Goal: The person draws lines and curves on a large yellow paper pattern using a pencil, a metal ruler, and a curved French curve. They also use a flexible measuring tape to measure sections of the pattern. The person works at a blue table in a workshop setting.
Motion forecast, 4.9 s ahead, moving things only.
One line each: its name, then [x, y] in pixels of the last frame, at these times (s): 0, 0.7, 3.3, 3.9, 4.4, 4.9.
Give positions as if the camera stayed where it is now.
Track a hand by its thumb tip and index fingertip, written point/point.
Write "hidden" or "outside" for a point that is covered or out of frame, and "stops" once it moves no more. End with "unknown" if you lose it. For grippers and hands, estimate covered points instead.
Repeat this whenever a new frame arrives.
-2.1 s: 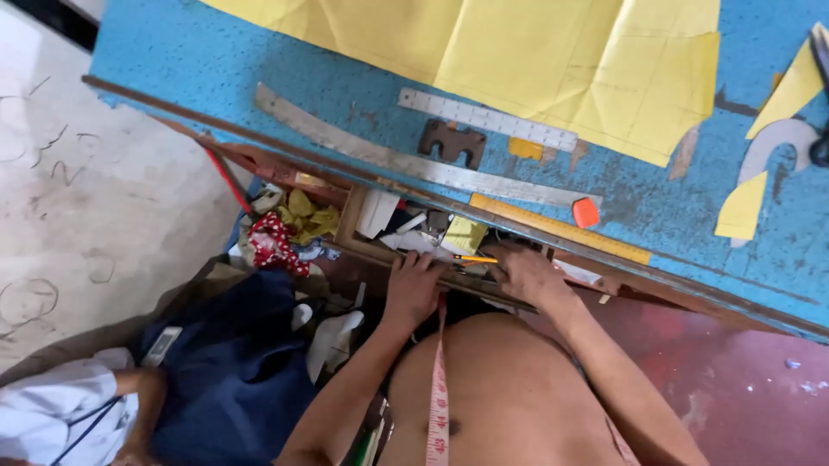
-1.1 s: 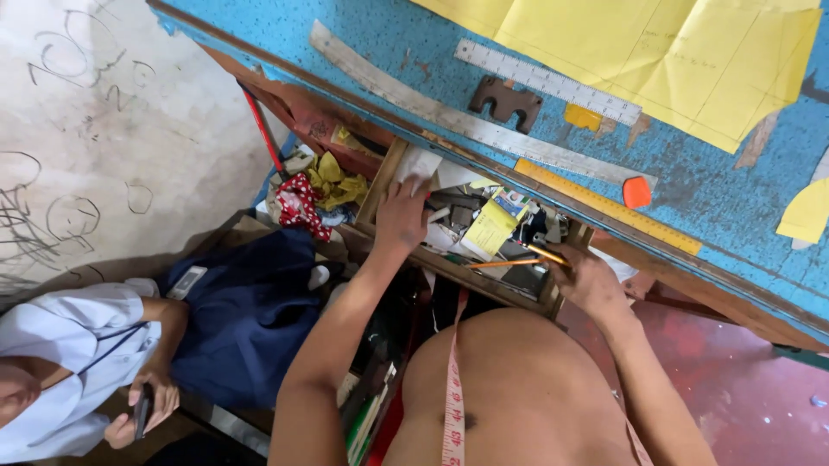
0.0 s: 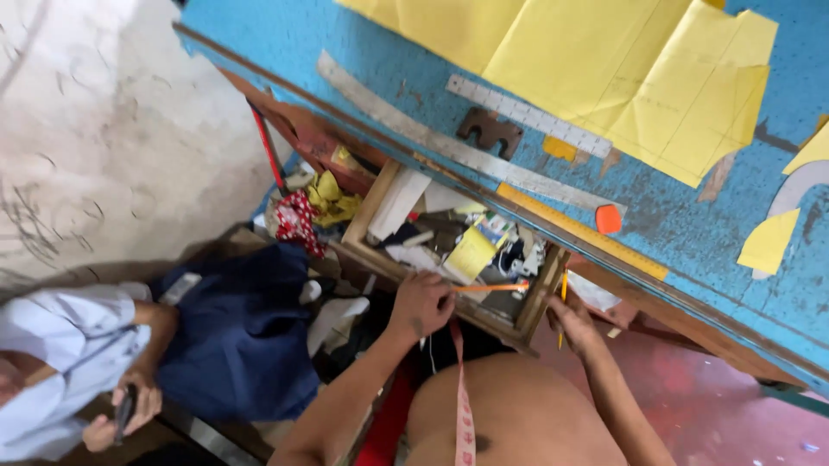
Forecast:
yellow pencil: [563, 298] [546, 314] [706, 350] [744, 333] [786, 214] outside
wooden drawer: [453, 252] [442, 256] [529, 260] [505, 244] [511, 211] hidden
printed cardboard French curve: hidden hidden [638, 311] [663, 305] [686, 216] [765, 44]
long curved metal ruler: [460, 153] [460, 153] [460, 153] [460, 153] [460, 153] [461, 131]
left hand: [453, 295]/[439, 305] [433, 229]/[444, 194] unknown
right hand: [539, 290]/[541, 292] [518, 319]/[534, 319] [682, 335]/[665, 348] [719, 324]/[698, 318] [750, 215]/[728, 221] [814, 34]/[804, 58]

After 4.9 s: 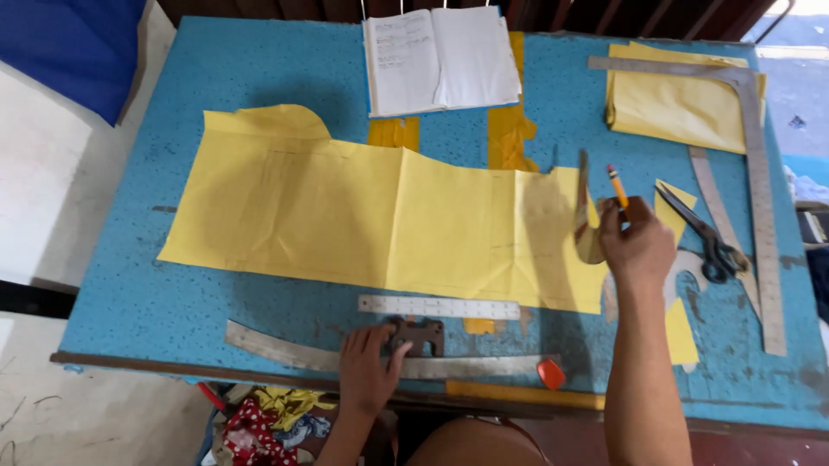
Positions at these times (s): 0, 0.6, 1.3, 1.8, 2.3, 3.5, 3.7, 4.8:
yellow pencil: [619, 190] [655, 294] [771, 263] [762, 274] [606, 278] [409, 257] [466, 230] [516, 191]
printed cardboard French curve: [589, 233] [600, 322] [621, 324] stops
long curved metal ruler: [389, 368] [441, 399] [441, 399] [441, 399] [413, 370] [374, 175] [384, 209] [464, 220]
left hand: [408, 344]/[396, 334] [400, 290]/[391, 269] [507, 314]/[499, 292] [532, 326]/[525, 302] [389, 368]/[380, 343] [360, 199]/[361, 180] [373, 189]/[365, 184] [368, 167]/[330, 156]
right hand: [616, 207]/[620, 219] [652, 298]/[651, 303] [752, 277]/[774, 276] [741, 296]/[759, 319] [574, 308]/[570, 271] [403, 275]/[408, 239] [468, 241]/[466, 220] [528, 197]/[516, 178]

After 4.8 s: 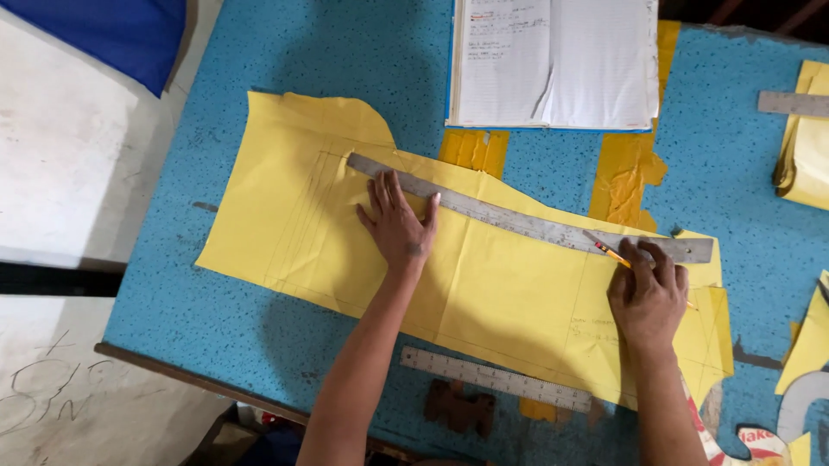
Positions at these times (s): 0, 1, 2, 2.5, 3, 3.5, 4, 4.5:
yellow pencil: [620, 260] [623, 260] [628, 243] [534, 202] [533, 204] [530, 204] [616, 223] [632, 247]
left hand: [435, 194]/[390, 172] [440, 200]/[395, 175] [493, 219]/[448, 201] [494, 221]/[448, 201] [495, 220]/[448, 202] [495, 221]/[448, 201] [493, 221]/[450, 203] [481, 214]/[447, 204]
right hand: [634, 271]/[624, 244] [630, 266]/[625, 241] [603, 231]/[589, 214] [530, 194]/[508, 195] [529, 194]/[505, 201] [526, 195]/[504, 200] [602, 226]/[582, 226] [622, 261]/[616, 243]

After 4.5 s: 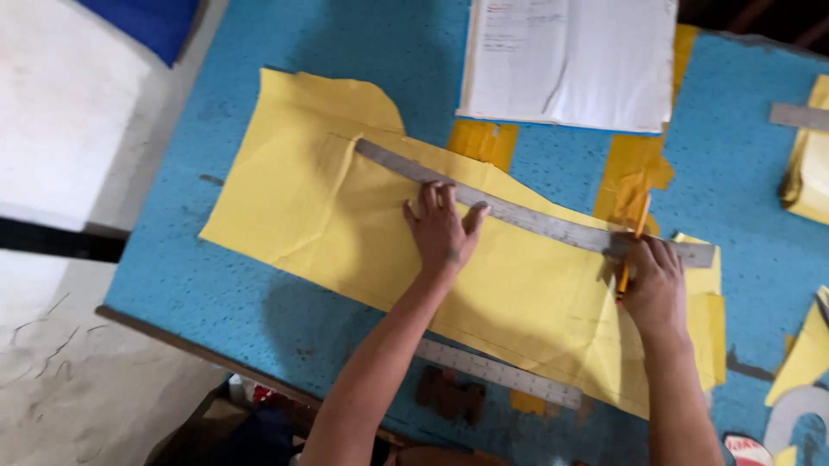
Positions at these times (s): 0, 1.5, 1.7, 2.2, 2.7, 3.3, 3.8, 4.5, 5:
yellow pencil: [633, 246] [615, 262] [616, 261] [450, 182] [484, 177] [569, 255] [444, 184] [454, 182] [454, 171]
left hand: [486, 203]/[453, 191] [432, 184]/[395, 159] [432, 184]/[395, 159] [438, 189]/[395, 163] [439, 189]/[394, 163] [439, 179]/[399, 152] [439, 194]/[397, 162] [440, 184]/[400, 153] [445, 186]/[397, 154]
right hand: [622, 259]/[617, 241] [583, 276]/[609, 272] [584, 275]/[605, 256] [441, 186]/[436, 170] [471, 180]/[466, 167] [553, 266]/[552, 244] [433, 196]/[431, 177] [449, 182]/[433, 166] [452, 173]/[438, 159]

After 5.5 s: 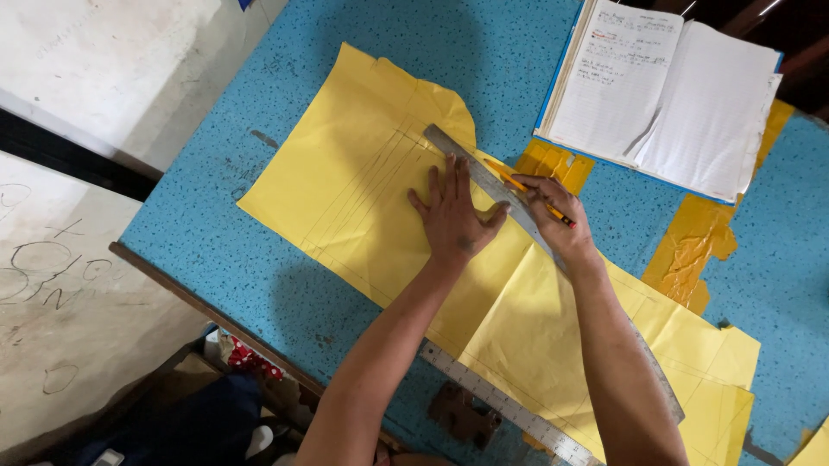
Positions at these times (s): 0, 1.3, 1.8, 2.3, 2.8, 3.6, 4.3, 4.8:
yellow pencil: [531, 194] [531, 182] [528, 195] [646, 356] [643, 360] [689, 289] [688, 260] [651, 236]
long curved metal ruler: [567, 263] [570, 297] [569, 293] [576, 304] [580, 299] [593, 252] [599, 227] [597, 225]
left hand: [508, 208]/[464, 162] [530, 241]/[491, 180] [532, 240]/[492, 181] [533, 239]/[486, 179] [510, 215]/[475, 175] [496, 207]/[466, 167] [494, 197]/[467, 157] [492, 198]/[468, 158]
right hand: [529, 194]/[514, 177] [527, 182]/[507, 168] [524, 198]/[511, 178] [641, 366]/[620, 348] [612, 371]/[627, 353] [645, 317]/[671, 301] [661, 279]/[669, 260] [643, 242]/[632, 217]

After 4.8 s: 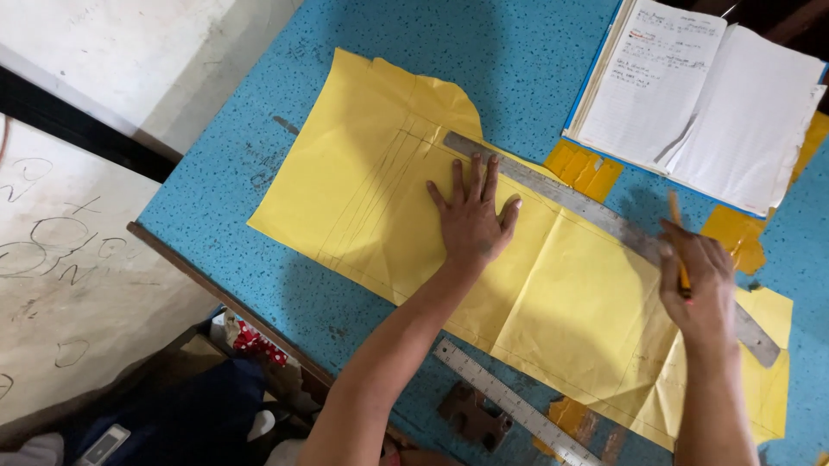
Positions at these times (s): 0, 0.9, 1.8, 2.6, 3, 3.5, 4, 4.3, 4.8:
yellow pencil: [680, 246] [550, 159] [691, 264] outside outside outside outside outside outside
long curved metal ruler: [624, 232] [629, 233] [621, 233] outside [803, 442] outside stops
large yellow paper pattern: [521, 265] [521, 265] [521, 265] [458, 214] [439, 204] stops
left hand: [517, 198]/[494, 156] [517, 202]/[493, 159] [518, 199]/[492, 155] [484, 223]/[477, 175] [506, 325]/[520, 275] [491, 352]/[506, 310] [509, 377]/[524, 341] [534, 437]/[540, 399] [533, 438]/[530, 406]
right hand: [671, 252]/[662, 226] [540, 159]/[528, 148] [659, 283]/[675, 260] outside outside outside outside outside outside

